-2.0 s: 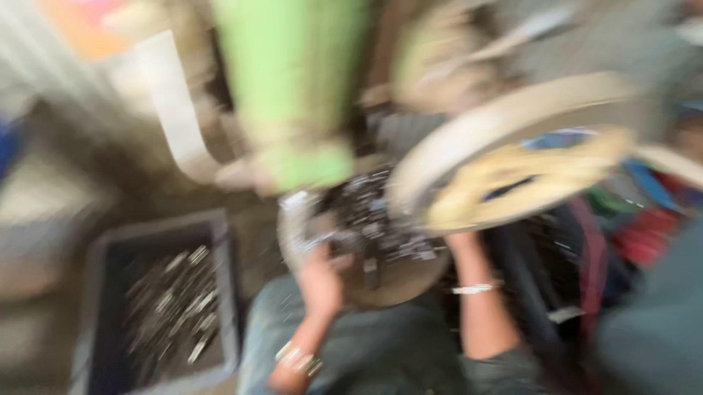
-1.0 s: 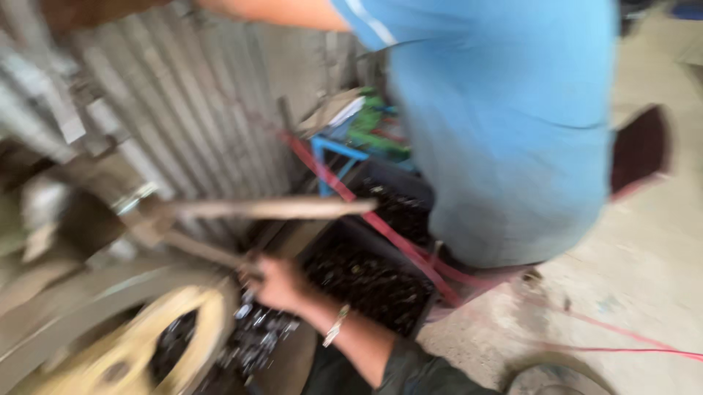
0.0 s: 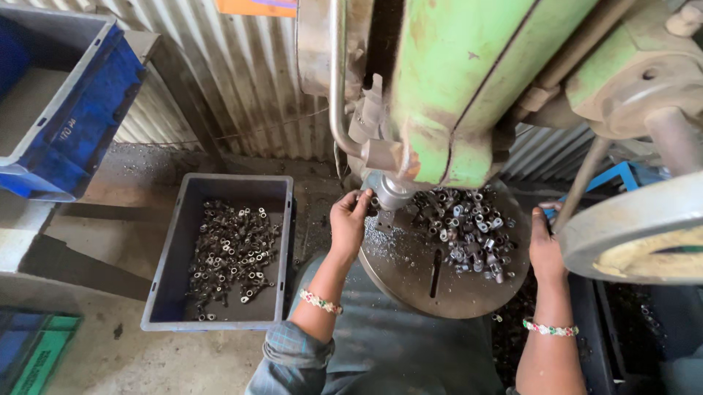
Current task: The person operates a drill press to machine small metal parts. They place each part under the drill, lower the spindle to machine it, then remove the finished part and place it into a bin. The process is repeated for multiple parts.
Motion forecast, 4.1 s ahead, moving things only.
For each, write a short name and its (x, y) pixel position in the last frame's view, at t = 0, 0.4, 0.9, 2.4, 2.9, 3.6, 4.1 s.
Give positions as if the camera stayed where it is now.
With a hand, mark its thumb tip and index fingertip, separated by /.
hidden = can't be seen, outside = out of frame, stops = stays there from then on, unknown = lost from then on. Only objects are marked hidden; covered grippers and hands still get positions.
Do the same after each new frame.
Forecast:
drill press feed lever: (581, 182) (578, 159) (574, 159) hidden (598, 182) (581, 187) (593, 174)
small dark metal part: (370, 203) (370, 204) (352, 188) (379, 196) (313, 177) hidden hidden
left hand: (369, 191)/(375, 197) (373, 198)/(371, 207) (356, 184)/(346, 199) (380, 184)/(382, 195) (287, 173)/(306, 182) (451, 242)/(456, 232) (407, 236)/(402, 234)
right hand: (536, 209)/(545, 207) (532, 158)/(530, 153) (531, 170)/(528, 168) (523, 133)/(518, 138) (545, 229)/(557, 220) (539, 207)/(550, 206) (541, 210)/(553, 208)

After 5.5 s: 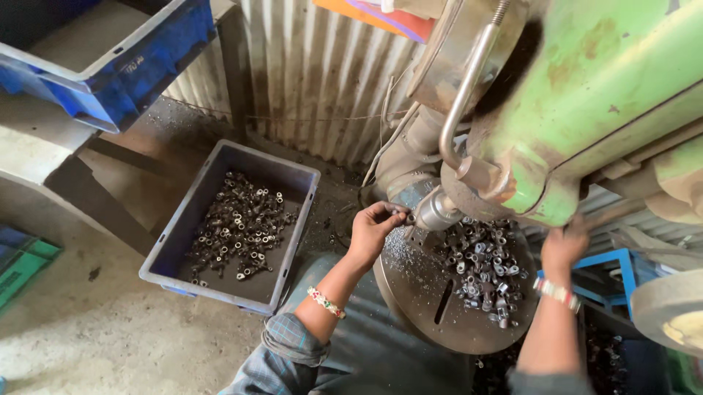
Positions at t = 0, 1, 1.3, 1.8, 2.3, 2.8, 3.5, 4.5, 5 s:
drill press feed lever: (611, 213) (608, 247) (613, 249) (623, 252) (571, 284) (589, 266) (611, 253) stops
small dark metal part: (401, 214) (400, 218) (406, 212) (265, 192) hidden hidden hidden hidden hidden
small dark metal part: hidden hidden hidden hidden hidden hidden (391, 217) (400, 218) (382, 205)
left hand: (399, 210)/(400, 210) (405, 210)/(402, 224) (410, 203)/(408, 216) (280, 203)/(300, 201) (450, 268)/(457, 254) (461, 266)/(471, 250) (391, 211)/(384, 214) (402, 215)/(402, 216) (384, 197)/(376, 210)
right hand: (557, 204)/(560, 200) (558, 250)/(557, 247) (561, 169)/(560, 167) (562, 292)/(569, 281) (547, 271)/(564, 270) (553, 273)/(566, 268) (552, 270)/(570, 268) (558, 170)/(571, 164) (560, 278)/(560, 272)

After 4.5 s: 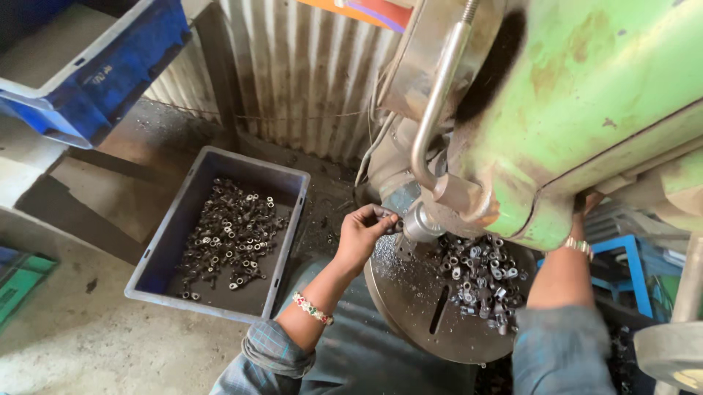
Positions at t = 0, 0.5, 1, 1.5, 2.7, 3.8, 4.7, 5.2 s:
drill press feed lever: (613, 251) (612, 252) (610, 252) (605, 224) hidden (613, 249) (602, 215) (628, 229)
small dark metal part: (391, 221) (371, 208) (383, 219) (389, 227) hidden hidden hidden hidden
left hand: (393, 217)/(393, 218) (373, 199)/(366, 213) (383, 204)/(377, 220) (392, 218)/(386, 232) (442, 282)/(434, 270) (385, 221)/(387, 215) (389, 219)/(394, 215) (380, 205)/(376, 218)
right hand: (557, 162)/(570, 155) (561, 276)/(561, 270) (559, 274)/(557, 267) (557, 214)/(555, 210) (547, 267)/(563, 263) (552, 270)/(570, 267) (560, 207)/(557, 198) (563, 284)/(561, 281)

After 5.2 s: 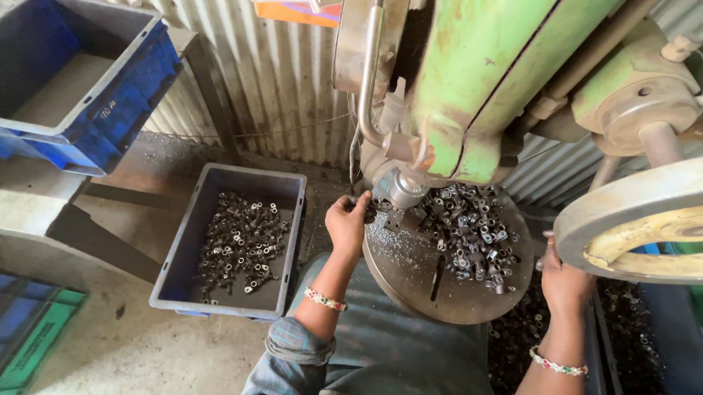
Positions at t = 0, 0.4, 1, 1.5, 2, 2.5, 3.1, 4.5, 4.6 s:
drill press feed lever: (603, 178) (584, 197) (579, 174) (575, 194) (572, 214) (568, 232) (573, 228) (590, 208) (592, 206)
small dark metal part: hidden hidden hidden hidden hidden hidden (394, 245) (378, 208) (377, 207)
left hand: (369, 192)/(369, 204) (379, 200)/(378, 209) (369, 190)/(369, 191) (406, 260)/(404, 253) (432, 244)/(433, 227) (440, 246)/(439, 231) (397, 247)/(391, 238) (378, 204)/(367, 205) (382, 198)/(372, 204)
right hand: (552, 240)/(550, 238) (543, 211)/(541, 210) (537, 176)/(535, 177) (537, 233)/(569, 212) (538, 231)/(557, 222) (544, 234)/(551, 228) (544, 235)/(553, 230) (540, 236)/(559, 226) (540, 234)/(558, 226)

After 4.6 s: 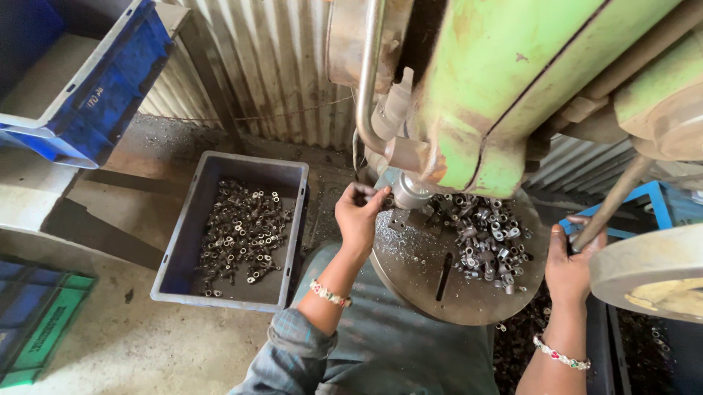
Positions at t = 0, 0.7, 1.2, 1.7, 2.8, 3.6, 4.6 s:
drill press feed lever: (613, 200) (595, 130) (621, 174) (604, 189) (619, 168) (582, 218) (614, 184)
small dark metal part: hidden hidden hidden hidden hidden (391, 237) (383, 191)
left hand: (386, 188)/(376, 195) (389, 188)/(385, 190) (368, 181)/(369, 194) (386, 189)/(385, 202) (372, 231)/(373, 229) (398, 235)/(388, 236) (393, 194)/(392, 193)
right hand: (554, 227)/(574, 220) (566, 114)/(560, 114) (562, 228)/(554, 226) (560, 210)/(553, 203) (551, 212)/(565, 210) (551, 215)/(561, 212) (564, 203)/(575, 193)

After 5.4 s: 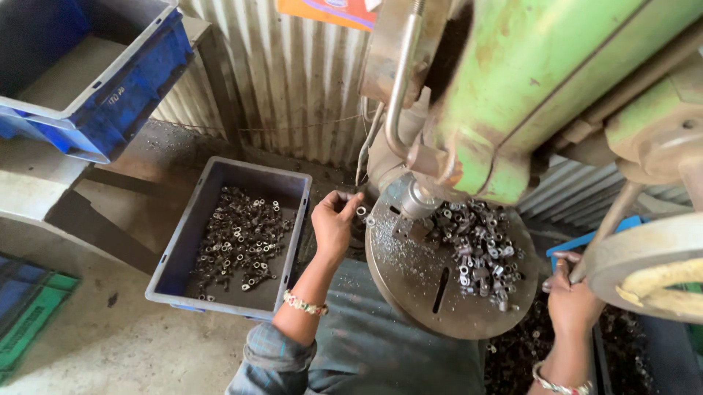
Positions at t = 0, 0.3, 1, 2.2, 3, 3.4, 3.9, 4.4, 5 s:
drill press feed lever: (610, 224) (615, 195) (607, 212) (609, 201) (607, 195) (606, 193) (600, 228) (591, 170) (613, 192)
small dark metal part: (358, 208) (373, 205) (382, 206) (254, 191) hidden hidden hidden hidden hidden
small dark metal part: hidden hidden hidden hidden (450, 259) (375, 211) (380, 214) (387, 216) (380, 209)
left hand: (362, 196)/(359, 205) (374, 185)/(363, 205) (380, 195)/(374, 200) (264, 201)/(284, 202) (446, 284)/(452, 274) (367, 216)/(368, 209) (378, 217)/(382, 210) (385, 219)/(387, 213) (372, 200)/(369, 208)
right hand: (558, 253)/(555, 251) (558, 257)/(555, 253) (555, 258)/(553, 253) (572, 274)/(589, 252) (533, 259)/(567, 241) (540, 258)/(572, 243) (544, 254)/(562, 249) (558, 148)/(558, 143) (559, 263)/(562, 259)

